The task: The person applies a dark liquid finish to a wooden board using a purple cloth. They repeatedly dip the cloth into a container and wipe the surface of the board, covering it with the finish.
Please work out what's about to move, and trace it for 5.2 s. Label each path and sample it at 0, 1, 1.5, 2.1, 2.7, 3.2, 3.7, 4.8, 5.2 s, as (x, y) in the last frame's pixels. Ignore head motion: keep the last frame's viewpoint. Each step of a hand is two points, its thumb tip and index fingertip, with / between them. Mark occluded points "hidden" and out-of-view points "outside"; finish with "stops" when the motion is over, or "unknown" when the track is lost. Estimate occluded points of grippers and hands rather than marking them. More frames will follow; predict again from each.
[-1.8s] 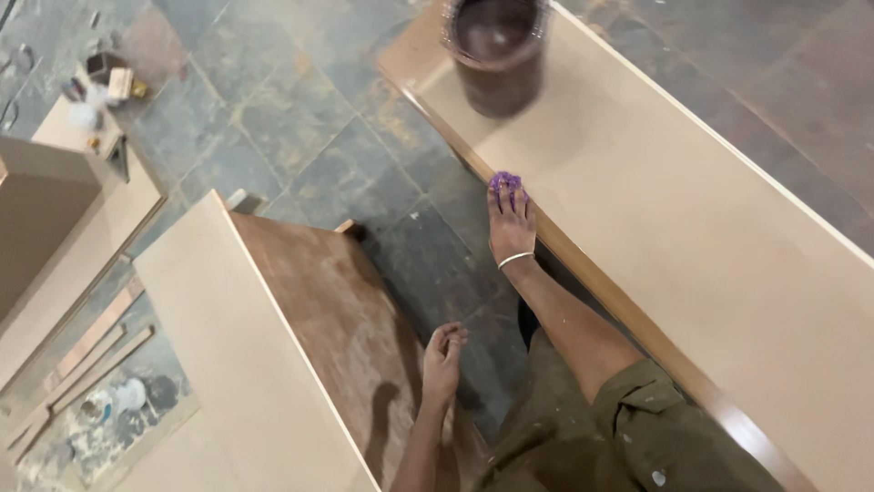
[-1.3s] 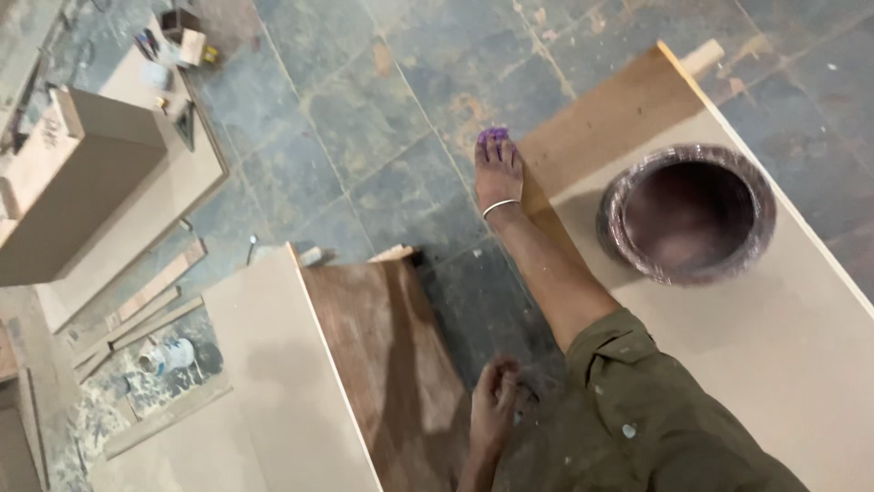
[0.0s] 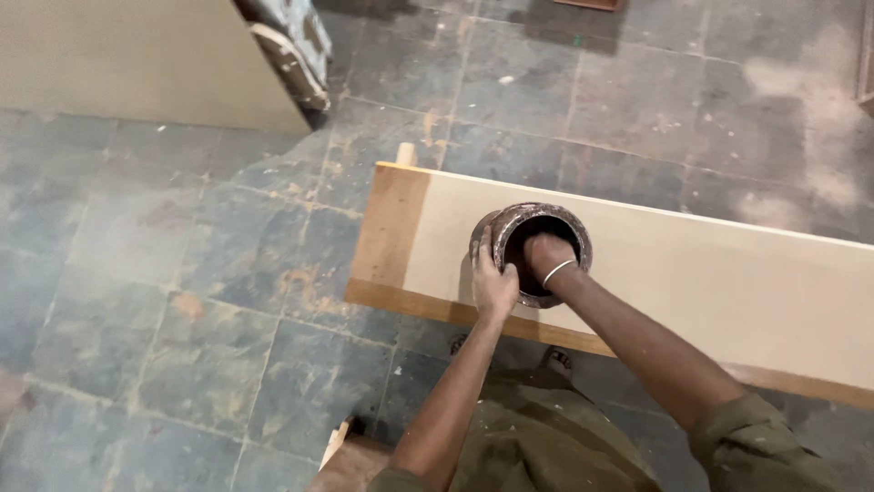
purple cloth: hidden (725, 274) (844, 244) outside outside outside outside (739, 232) (778, 237)
dark metal can: (533, 254) (682, 289) (651, 295) (667, 283) stops
left hand: (508, 267)/(484, 227) (639, 307)/(606, 283) (609, 354)/(587, 347) (866, 307)/(860, 292) outside outside outside (764, 314)/(737, 286) (630, 372)/(618, 363)
right hand: (534, 254)/(535, 256) (751, 275)/(733, 261) (845, 254)/(847, 242) outside outside outside outside (748, 255)/(729, 237) (789, 261)/(768, 243)

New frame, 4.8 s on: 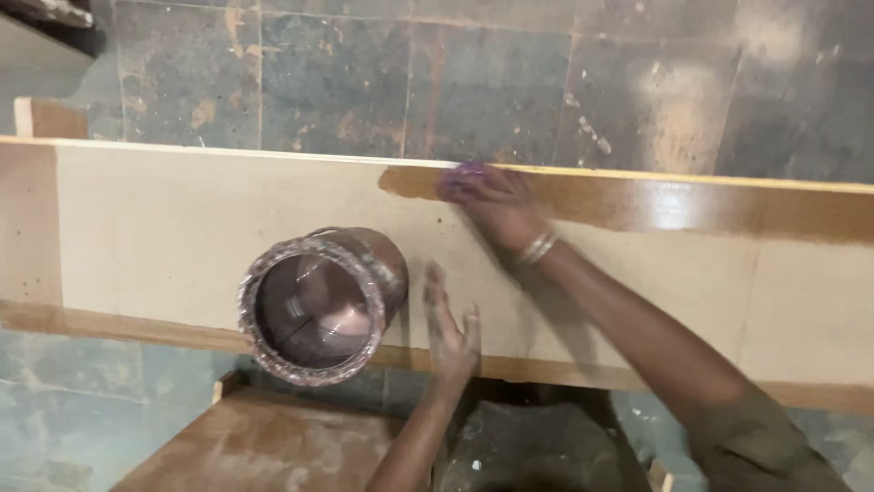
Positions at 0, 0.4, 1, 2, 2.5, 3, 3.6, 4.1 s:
purple cloth: (467, 180) (536, 176) (139, 144) outside (272, 165) (703, 175) outside outside
left hand: (469, 305)/(438, 270) (335, 379)/(324, 368) (196, 205)/(174, 182) (192, 209)/(173, 188) (202, 215)/(182, 201) (222, 295)/(211, 246) (720, 270)/(721, 221) (715, 270)/(710, 215)
right hand: (481, 212)/(452, 190) (552, 208)/(523, 186) (169, 148)/(139, 155) (30, 141)/outside (303, 165)/(265, 182) (694, 217)/(688, 176) outside outside

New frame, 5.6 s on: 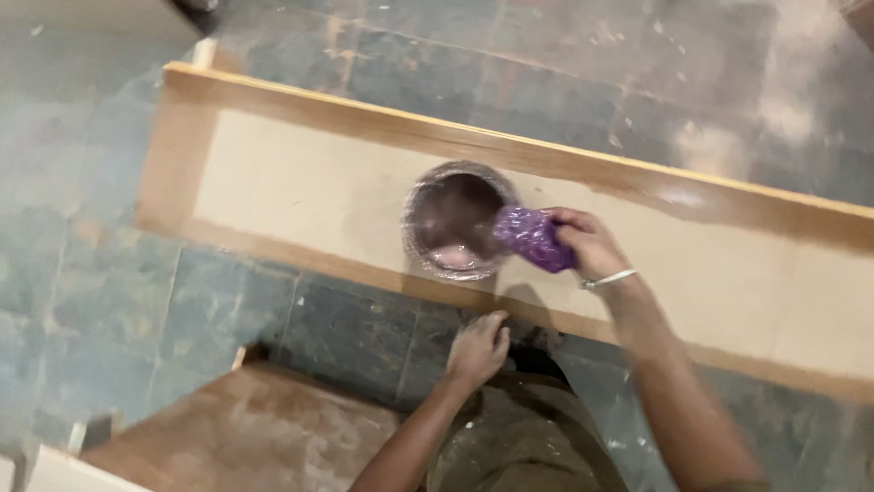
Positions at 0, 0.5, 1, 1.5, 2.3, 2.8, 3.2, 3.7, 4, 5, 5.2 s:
purple cloth: (533, 238) (618, 299) (595, 312) (611, 271) (605, 197) (582, 319) outside outside outside outside outside
left hand: (503, 330)/(501, 314) (550, 288)/(553, 274) (561, 239)/(558, 210) (566, 246)/(558, 213) (558, 242)/(559, 210) (563, 271)/(561, 245) (764, 309)/(770, 288) outside outside stops
right hand: (556, 236)/(538, 218) (618, 304)/(616, 289) (615, 329)/(586, 306) (618, 295)/(603, 264) (610, 228)/(590, 202) (591, 344)/(579, 316) outside outside outside outside outside

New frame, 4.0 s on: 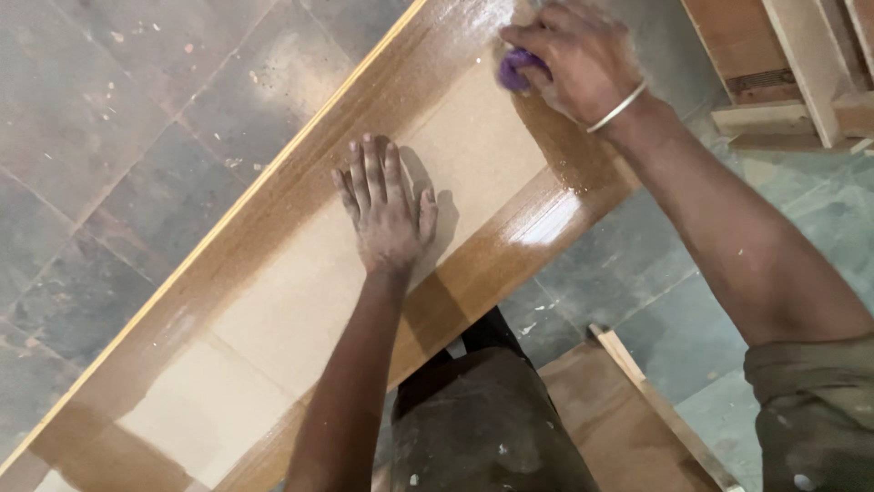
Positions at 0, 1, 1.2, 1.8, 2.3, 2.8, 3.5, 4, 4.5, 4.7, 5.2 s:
purple cloth: (520, 70) (514, 41) (508, 44) (563, 144) (514, 60) outside outside (613, 165) (311, 435) outside (415, 289)
left hand: (427, 191)/(385, 143) (429, 189)/(388, 145) (429, 189)/(388, 145) (430, 191)/(390, 145) (431, 187)/(390, 143) (432, 190)/(393, 146) (429, 186)/(390, 143) (435, 185)/(393, 139) (256, 450)/(228, 431) outside (223, 484)/(204, 465)
right hand: (537, 84)/(522, 54) (517, 74)/(480, 66) (525, 73)/(492, 65) (581, 161)/(537, 144) (530, 64)/(483, 60) outside (449, 17)/(412, 6) (630, 193)/(602, 177) (319, 465)/(308, 450) outside (434, 314)/(406, 289)

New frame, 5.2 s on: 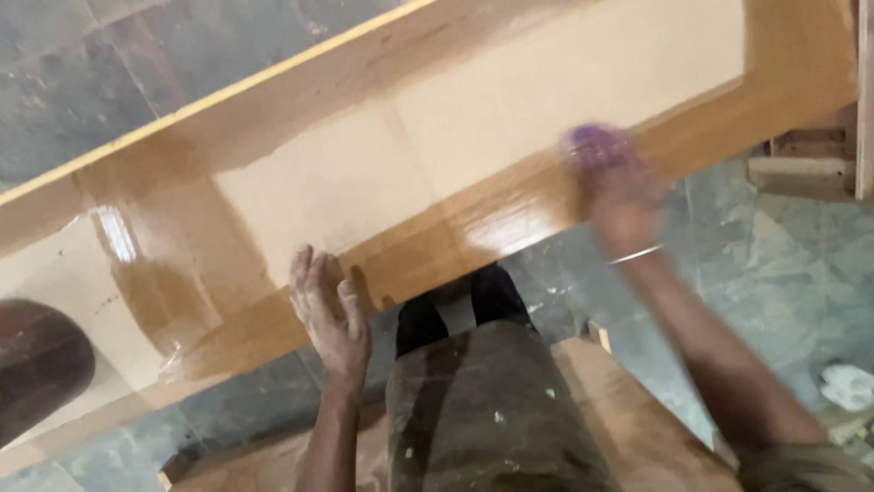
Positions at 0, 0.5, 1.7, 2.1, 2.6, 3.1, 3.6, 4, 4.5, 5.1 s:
purple cloth: (597, 146) (620, 117) (730, 14) (205, 261) (621, 40) (581, 40) (13, 274) (26, 267) (38, 261) (247, 175)
left hand: (340, 280)/(321, 254) (326, 276)/(305, 252) (341, 260)/(327, 236) (195, 319)/(180, 284) (315, 195)/(294, 168) (294, 286)/(272, 267) (143, 404)/(130, 386) (73, 348)/(72, 332) (111, 418)/(118, 399) (215, 331)/(223, 313)
right hand: (601, 181)/(589, 143) (605, 155)/(610, 122) (676, 57)/(709, 3) (232, 308)/(187, 268) (617, 89)/(616, 43) (571, 65)/(590, 48) (49, 288)/outside (40, 223)/(43, 212) (46, 245)/(31, 244) (256, 171)/(248, 142)

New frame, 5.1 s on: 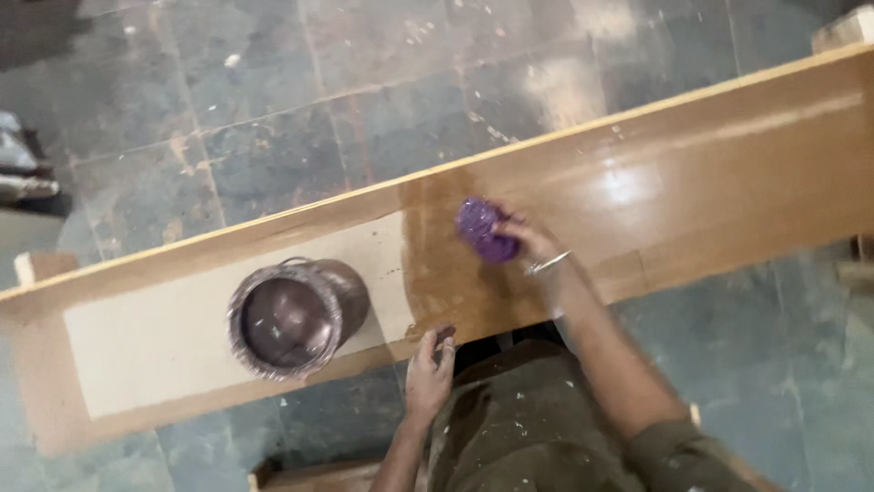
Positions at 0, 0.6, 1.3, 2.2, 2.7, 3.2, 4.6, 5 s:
purple cloth: (485, 230) (463, 207) outside (676, 105) outside (627, 269) (530, 253) (618, 196)
left hand: (449, 339)/(447, 327) (509, 316)/(501, 309) (621, 255)/(608, 226) (603, 252)/(582, 221) (649, 252)/(634, 217) (539, 305)/(518, 280) (547, 301)/(524, 274) (569, 288)/(553, 262)
right hand: (496, 227)/(488, 207) (473, 233)/(460, 208) (855, 105)/(864, 80) (680, 134)/(669, 110) outside (630, 304)/(622, 281) (533, 285)/(524, 251) (628, 230)/(619, 201)

